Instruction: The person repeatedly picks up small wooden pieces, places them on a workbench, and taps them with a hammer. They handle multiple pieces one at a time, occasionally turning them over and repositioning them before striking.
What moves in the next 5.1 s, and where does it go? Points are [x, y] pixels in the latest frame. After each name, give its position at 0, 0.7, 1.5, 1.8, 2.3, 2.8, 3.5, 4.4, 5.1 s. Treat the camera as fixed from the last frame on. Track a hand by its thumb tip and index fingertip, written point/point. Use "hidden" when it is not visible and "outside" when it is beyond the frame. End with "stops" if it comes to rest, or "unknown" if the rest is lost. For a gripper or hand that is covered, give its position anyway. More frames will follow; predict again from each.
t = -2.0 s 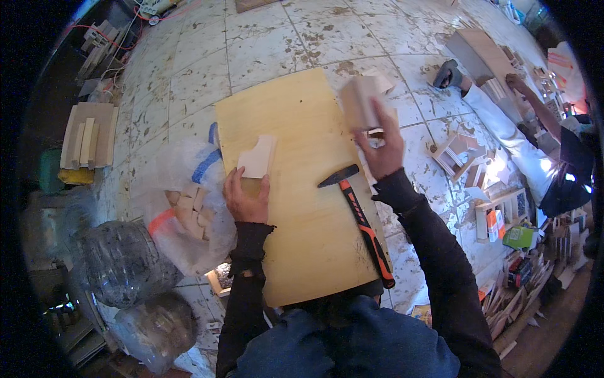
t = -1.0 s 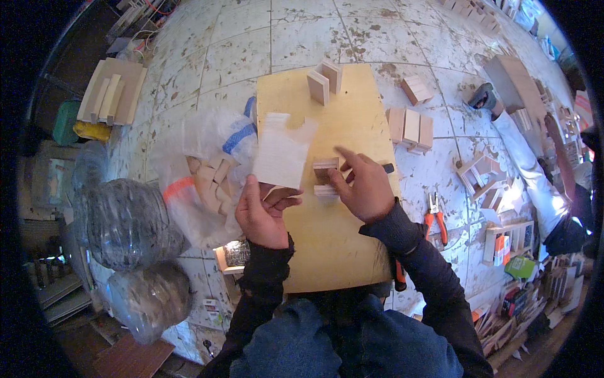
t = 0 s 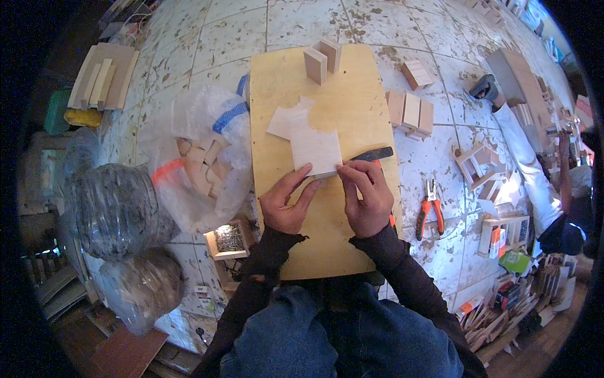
hammer with orange and black handle: [379, 168] [379, 168] [379, 168] [379, 168] [379, 168] [379, 168] [379, 168] [387, 193] [382, 190]
thin wooden panel with curved notch: [314, 148] [314, 149] [321, 146] [322, 144] [317, 145] [316, 145] [319, 137] [321, 141] [326, 143]
left hand: [315, 183]/[308, 168] [316, 182]/[310, 170] [238, 214]/[241, 208] [238, 235]/[233, 233] [224, 237]/[221, 230] [217, 238]/[213, 233] [331, 158]/[331, 149] [332, 167]/[320, 153] [320, 158]/[306, 147]
right hand: [346, 178]/[344, 166] [346, 180]/[343, 166] [352, 185]/[332, 165] [352, 182]/[333, 165] [349, 188]/[331, 162] [349, 188]/[331, 164] [348, 188]/[334, 168] [402, 234]/[394, 226] [394, 235]/[390, 229]

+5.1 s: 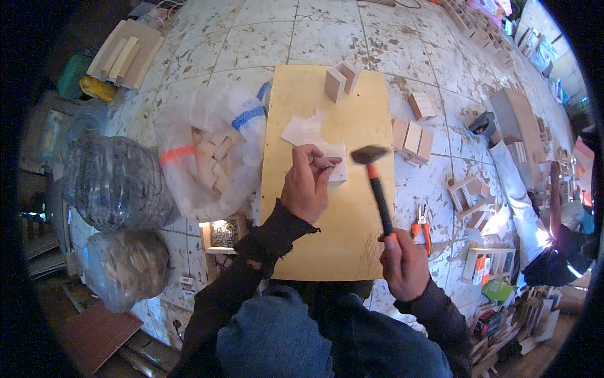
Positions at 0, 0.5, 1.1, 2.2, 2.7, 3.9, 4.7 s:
hammer with orange and black handle: [380, 200] [382, 207] [374, 204] [372, 216] [371, 216] [368, 200] [381, 190]
thin wooden panel with curved notch: [332, 156] [330, 159] [329, 163] [315, 171] [312, 171] [326, 165] [320, 176]
left hand: [327, 167]/[317, 155] [323, 169]/[323, 162] [321, 178]/[318, 155] [288, 167]/[289, 151] [230, 237]/[227, 234] [321, 177]/[326, 169] [331, 200]/[312, 154]
right hand: [387, 243]/[383, 238] [382, 242]/[384, 243] [387, 245]/[390, 248] [375, 243]/[378, 247] [372, 243]/[374, 246] [381, 243]/[381, 257] [395, 243]/[390, 256]

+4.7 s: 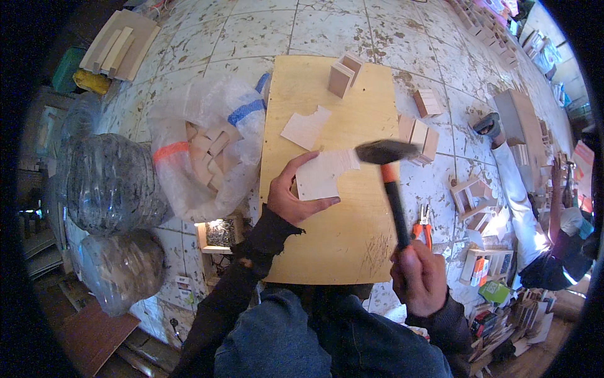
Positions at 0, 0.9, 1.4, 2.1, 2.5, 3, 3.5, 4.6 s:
hammer with orange and black handle: [394, 203] [392, 222] [402, 223] [399, 233] stops
thin wooden panel with curved notch: [321, 174] [324, 185] [331, 153] [341, 156] [342, 154] hidden hidden hidden
thin wooden panel with curved notch: [304, 129] [304, 129] [304, 129] [311, 137] [315, 126] [346, 162] [348, 160] [354, 156]
U-shaped wooden block assembly: hidden hidden [347, 174] [344, 175] [339, 172] hidden hidden [329, 172]
left hand: [334, 202]/[314, 153] [333, 211]/[313, 169] [327, 197]/[347, 173] [304, 157]/[303, 140] [294, 147]/[293, 136] [326, 194]/[327, 182] [324, 194]/[332, 183] [227, 231]/[221, 221]
right hand: [402, 252]/[395, 265] [392, 256]/[393, 256] [398, 248]/[402, 249] [359, 201]/[358, 178] [344, 195]/[355, 175] [354, 193]/[361, 179] [353, 194]/[358, 184] [370, 193]/[353, 177]

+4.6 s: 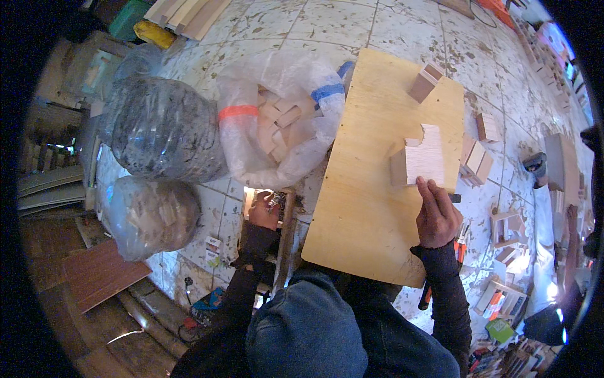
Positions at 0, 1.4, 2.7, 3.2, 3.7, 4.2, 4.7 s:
hammer with orange and black handle: [442, 253] [442, 253] [444, 218] [453, 228] [448, 224] [462, 223] [476, 278]
thin wooden panel with curved notch: [425, 159] [428, 161] [443, 153] [442, 159] [443, 155] [442, 158] [434, 159]
left hand: [273, 204]/[270, 193] [361, 169]/[364, 159] [414, 181]/[415, 163] [405, 163]/[408, 148] [410, 179]/[415, 175] [410, 190]/[412, 160] [404, 189]/[413, 156]
right hand: [429, 198]/[420, 178] [425, 204]/[419, 178] [455, 257]/[440, 258] [443, 265]/[433, 267] [439, 258]/[435, 259] [453, 271]/[443, 276] [464, 284]/[442, 275]

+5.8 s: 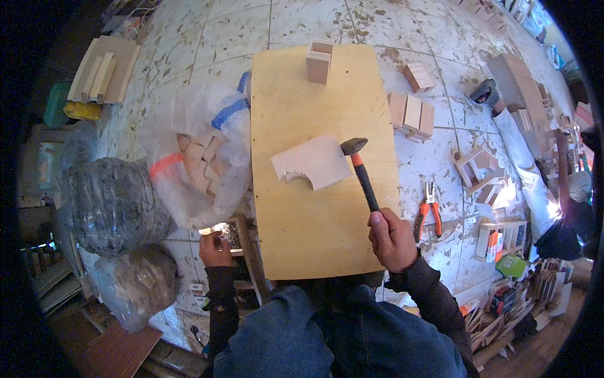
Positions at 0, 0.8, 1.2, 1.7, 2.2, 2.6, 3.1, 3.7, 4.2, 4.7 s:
hammer with orange and black handle: [366, 187] [359, 207] [399, 192] [452, 261] [397, 227] [384, 188] [386, 196] stops
thin wooden panel with curved notch: [315, 162] [308, 163] [310, 163] [314, 165] [319, 165] [323, 164] [419, 199] hidden hidden hidden
U-shaped wooden block assembly: hidden hidden [312, 181] [315, 181] [348, 188] [372, 194] [398, 201] hidden hidden hidden
U-shaped wooden block assembly: [319, 61] [319, 61] [319, 61] [319, 61] [319, 61] [319, 61] [319, 61] [315, 73] [298, 165] [292, 173]
left hand: [223, 238]/[218, 232] [304, 175]/[298, 156] [325, 197]/[293, 146] [324, 196]/[300, 152] [320, 195]/[297, 151] [318, 198]/[285, 153] [358, 176]/[351, 150] [314, 96]/[314, 80] [246, 187]/[238, 178] [214, 160]/[209, 146]
right hand: [373, 215]/[373, 229] [373, 248]/[375, 250] [403, 252]/[399, 256] [382, 253]/[383, 260] [373, 258]/[378, 251] [386, 215]/[392, 216] [436, 205]/[432, 202] [417, 135]/[423, 130] [324, 190]/[326, 165] [318, 188]/[310, 167]

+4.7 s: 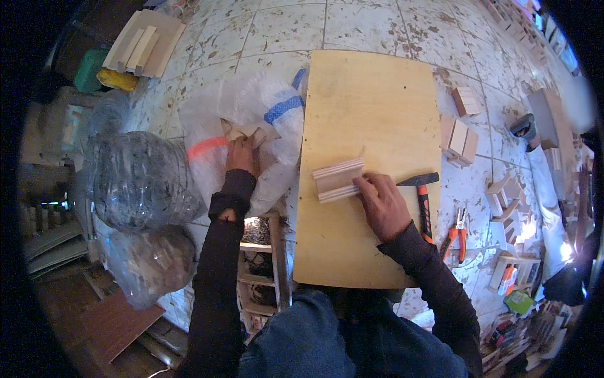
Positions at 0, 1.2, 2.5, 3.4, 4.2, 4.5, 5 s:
U-shaped wooden block assembly: [339, 180] [372, 178] hidden [368, 177] stops
thin wooden panel with curved notch: hidden [307, 118] [387, 169] [395, 165] stops
thin wooden panel with curved notch: hidden [333, 108] [336, 133] stops
left hand: [253, 152]/[251, 136] [270, 124]/[269, 114] [367, 206]/[369, 197] [378, 204]/[380, 196] [262, 229]/[259, 224] [248, 227]/[246, 222] [244, 228]/[240, 224]
right hand: [362, 198]/[358, 177] [379, 202]/[381, 186] [399, 202]/[400, 190] [408, 211]/[392, 188] [408, 207]/[392, 189] [408, 208]/[393, 189] [405, 202]/[392, 189]

